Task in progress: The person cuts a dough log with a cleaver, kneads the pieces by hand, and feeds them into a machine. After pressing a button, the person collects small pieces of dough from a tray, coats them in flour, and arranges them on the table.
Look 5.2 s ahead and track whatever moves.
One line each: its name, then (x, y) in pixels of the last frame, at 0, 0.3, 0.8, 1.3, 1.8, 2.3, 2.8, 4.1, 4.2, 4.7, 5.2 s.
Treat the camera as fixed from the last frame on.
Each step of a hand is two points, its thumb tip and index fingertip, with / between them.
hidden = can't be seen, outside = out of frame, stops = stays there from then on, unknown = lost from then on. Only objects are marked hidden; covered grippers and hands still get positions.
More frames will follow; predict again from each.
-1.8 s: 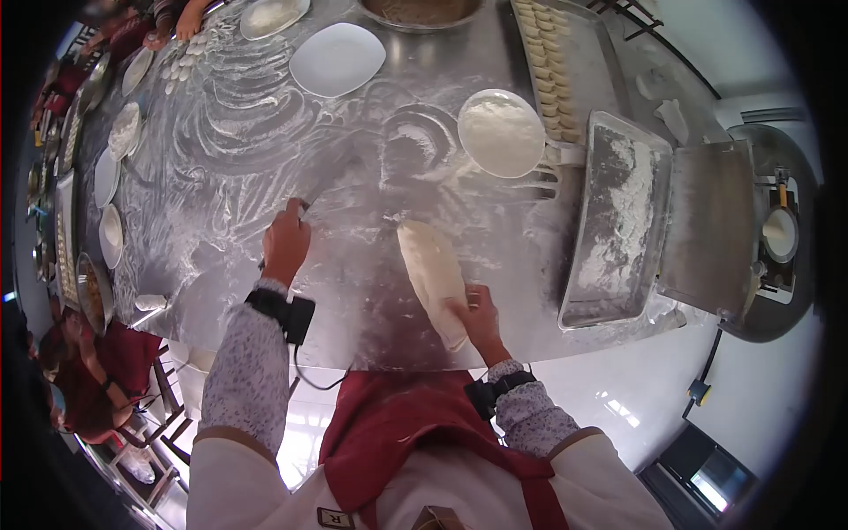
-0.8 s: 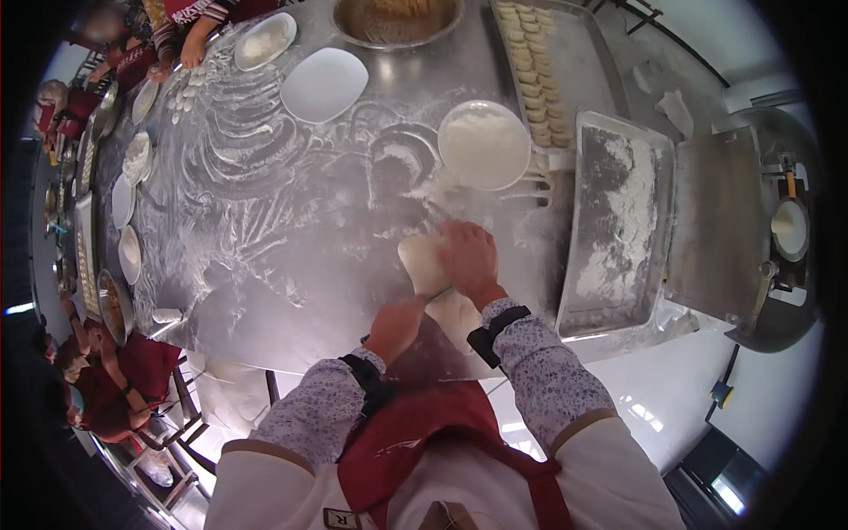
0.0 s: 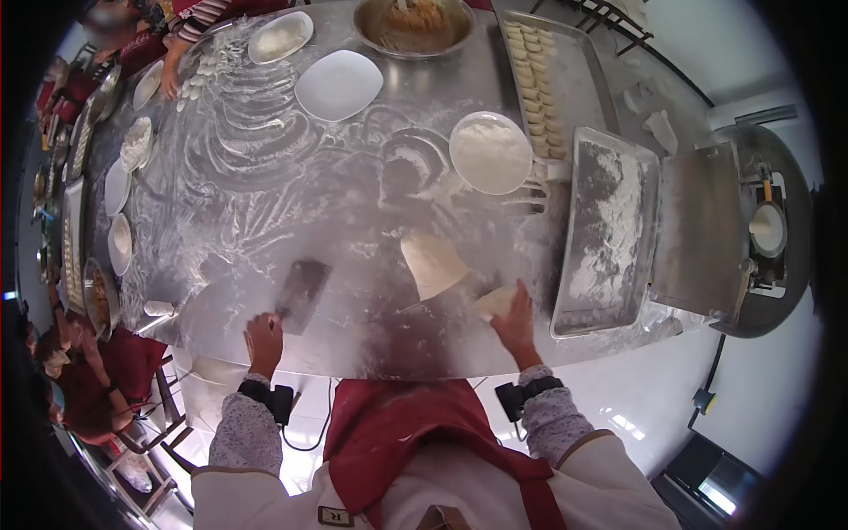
large dough piece: (432, 265) (432, 265) (407, 276) (411, 249) (414, 279) (415, 296) (416, 298) (419, 302) (419, 293) (414, 326) (421, 318)
large dough piece: (497, 303) (514, 306) stops
left hand: (277, 320)/(274, 320) (419, 265)/(401, 236) (413, 279)/(410, 259) (402, 221)/(406, 218) (409, 270)/(410, 262) (409, 279)/(407, 273) (418, 269)/(411, 266) (408, 305)/(410, 277) (412, 295)/(409, 269) (409, 338)/(413, 309) (406, 328)/(409, 297)
right hand: (493, 318)/(520, 279) (466, 282)/(484, 247) (419, 265)/(414, 249) (421, 225)/(419, 225) (417, 271)/(417, 261) (417, 284)/(416, 279) (421, 270)/(425, 266) (427, 314)/(433, 285) (430, 303)/(438, 271) (419, 341)/(423, 313) (431, 325)/(434, 279)

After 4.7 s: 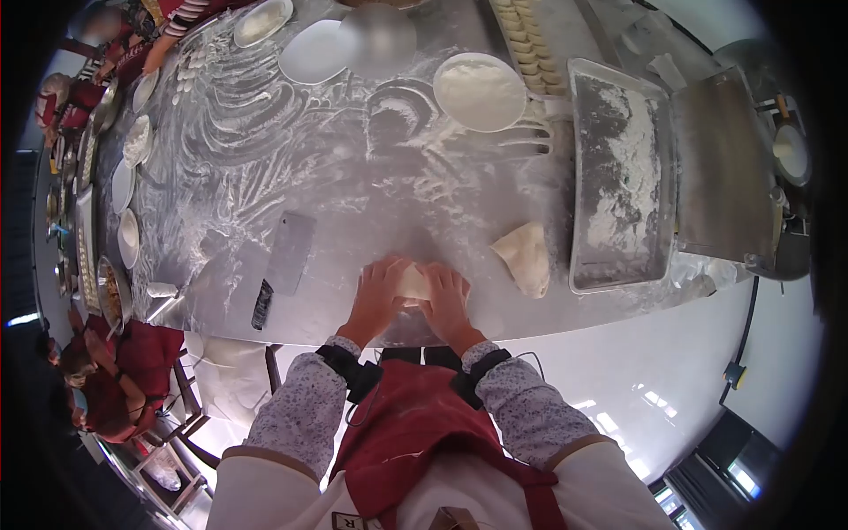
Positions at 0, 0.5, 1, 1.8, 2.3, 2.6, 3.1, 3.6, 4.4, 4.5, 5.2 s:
large dough piece: (413, 284) (419, 273) (410, 293) (444, 235) (433, 314) (583, 349) (731, 318) (747, 313) (800, 310) (800, 303) hidden
left hand: (406, 295)/(406, 260) (402, 283)/(403, 248) (400, 309)/(396, 270) (437, 257)/(442, 212) (454, 335)/(439, 309) (604, 380)/(593, 343) (753, 348)/(740, 304) (766, 339)/(757, 296) (804, 326)/(801, 293) (804, 323)/(803, 292) unknown
right hand: (419, 299)/(419, 265) (426, 276)/(428, 226) (423, 311)/(415, 277) (511, 354)/(509, 334) (602, 387)/(601, 373) (682, 365)/(683, 356) (765, 288)/(762, 285) (766, 262)/(763, 266) unknown

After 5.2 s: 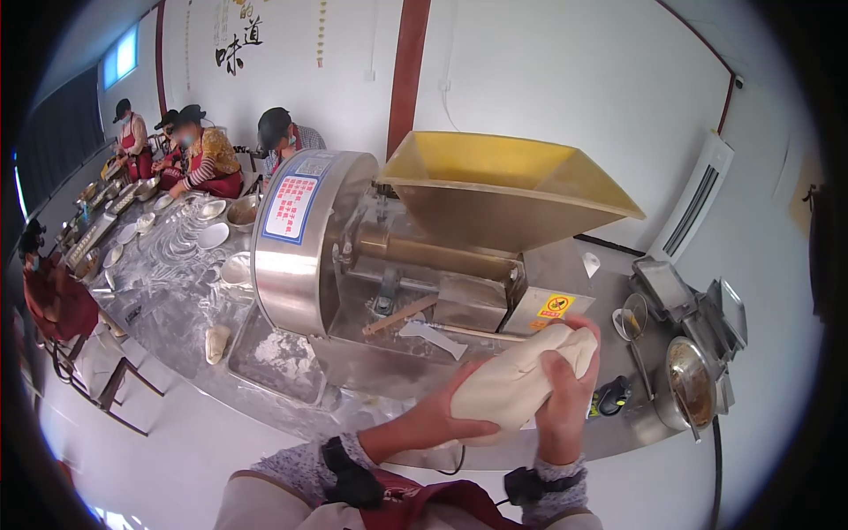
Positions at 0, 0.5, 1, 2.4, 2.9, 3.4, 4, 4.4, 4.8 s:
large dough piece: (521, 379) (554, 280) (503, 115) (426, 182) hidden hidden hidden hidden hidden
large dough piece: (216, 343) (216, 343) (216, 343) (216, 343) (216, 343) (216, 343) (216, 343) (215, 334) (207, 323)
left hand: (496, 429)/(490, 355) (364, 367)/(403, 352) (267, 394)/(274, 397) (274, 388)/(280, 391) (239, 406)/(244, 407) (213, 431)/(219, 433) (177, 386)/(180, 380) (215, 359)/(220, 335) (199, 326)/(207, 314)
right hand: (556, 354)/(582, 322) (580, 266)/(609, 222) (520, 91)/(529, 73) (447, 153)/(445, 151) (330, 324)/(313, 312) (275, 403)/(279, 404) (278, 370)/(282, 364) (285, 356)/(289, 338) (285, 339)/(290, 335)

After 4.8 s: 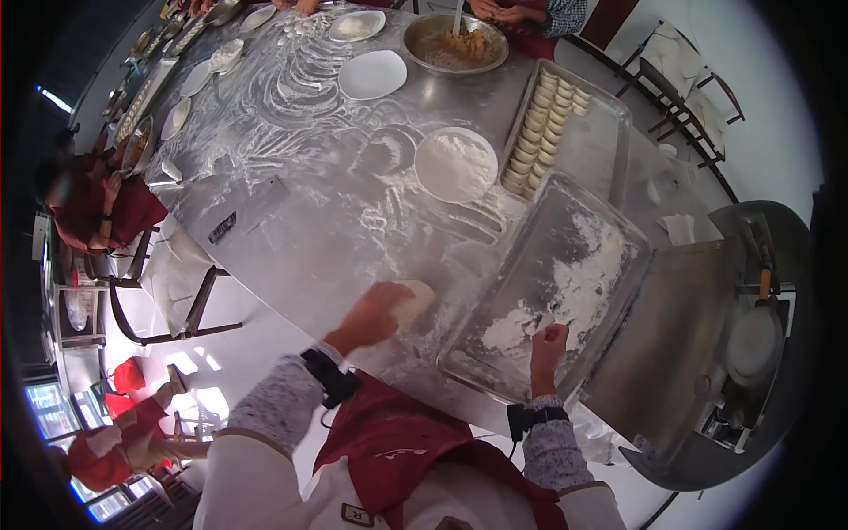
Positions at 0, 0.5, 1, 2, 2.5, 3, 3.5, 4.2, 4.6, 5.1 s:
large dough piece: (409, 303) (375, 276) (378, 269) (379, 245) (384, 246) (401, 244) stops
bunch of small dough pieces: hidden hidden hidden (613, 240) (613, 240) (613, 240) (614, 232) (504, 354) (507, 364) (481, 350)
left hand: (396, 315)/(412, 292) (365, 257)/(367, 240) (375, 261)/(374, 234) (382, 214)/(382, 218) (387, 221)/(387, 219) (467, 183)/(481, 161) (611, 237)/(620, 228) (482, 330)/(499, 328) (428, 340)/(445, 337) (412, 343)/(425, 340)
right hand: (540, 332)/(549, 328) (383, 294)/(388, 279) (385, 273)/(394, 266) (388, 249)/(397, 227) (387, 249)/(399, 226) (517, 390)/(516, 389) (512, 400)/(518, 404) (491, 348)/(507, 325) (510, 377)/(522, 360) (491, 355)/(508, 345)

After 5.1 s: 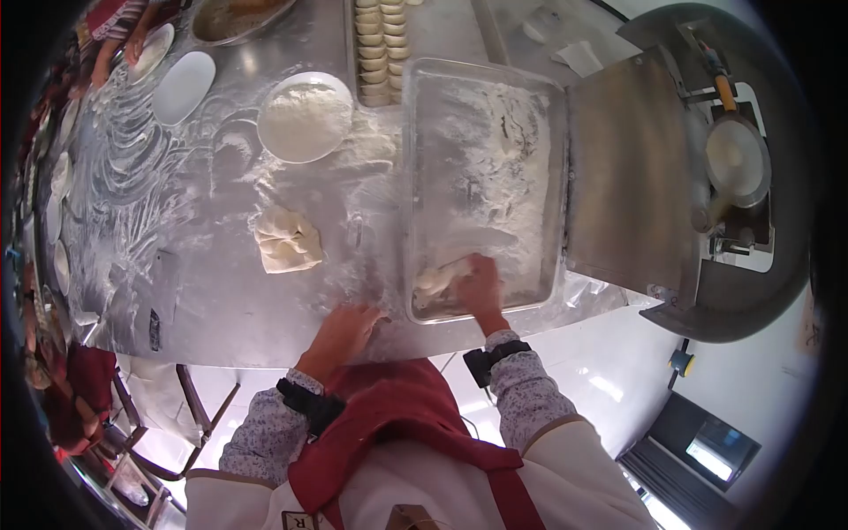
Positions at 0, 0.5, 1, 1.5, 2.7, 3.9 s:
left hand: (371, 323)/(381, 311) (368, 334)/(377, 324) (372, 333)/(380, 325) (384, 329)/(390, 320) (450, 292)/(450, 280) (448, 300)/(448, 282)
right hand: (456, 278)/(465, 257) (431, 298)/(419, 282) (479, 267)/(483, 246) (500, 245)/(508, 231) (467, 292)/(467, 283) (463, 293)/(461, 279)

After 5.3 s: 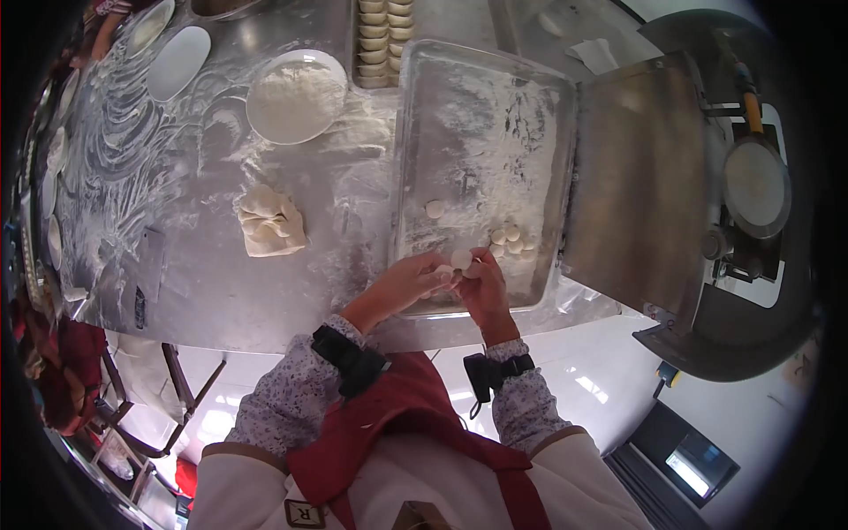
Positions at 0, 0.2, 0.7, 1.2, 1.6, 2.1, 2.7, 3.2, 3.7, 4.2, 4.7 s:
large dough piece: (270, 221) (270, 221) (270, 221) (270, 221) (273, 220) (280, 214) (280, 251) (279, 238) (280, 212) (291, 246) (290, 256)
bunch of small dough pieces: (453, 273) (451, 276) (436, 283) stops
left hand: (449, 279)/(448, 271) (444, 274)/(446, 262) (402, 251)/(399, 236) (405, 268)/(416, 251) (246, 232)/(246, 216) (262, 204)/(253, 175) (253, 254)/(260, 220) (263, 261)/(258, 220) (261, 222)/(263, 185) (268, 264)/(262, 232) (255, 257)/(262, 247)
right hand: (471, 264)/(468, 258) (479, 261)/(481, 248) (461, 274)/(461, 258) (452, 281)/(454, 267) (289, 240)/(285, 218) (272, 211)/(267, 176) (269, 258)/(263, 224) (277, 258)/(271, 203) (282, 217)/(280, 183) (298, 262)/(284, 233) (300, 272)/(283, 247)

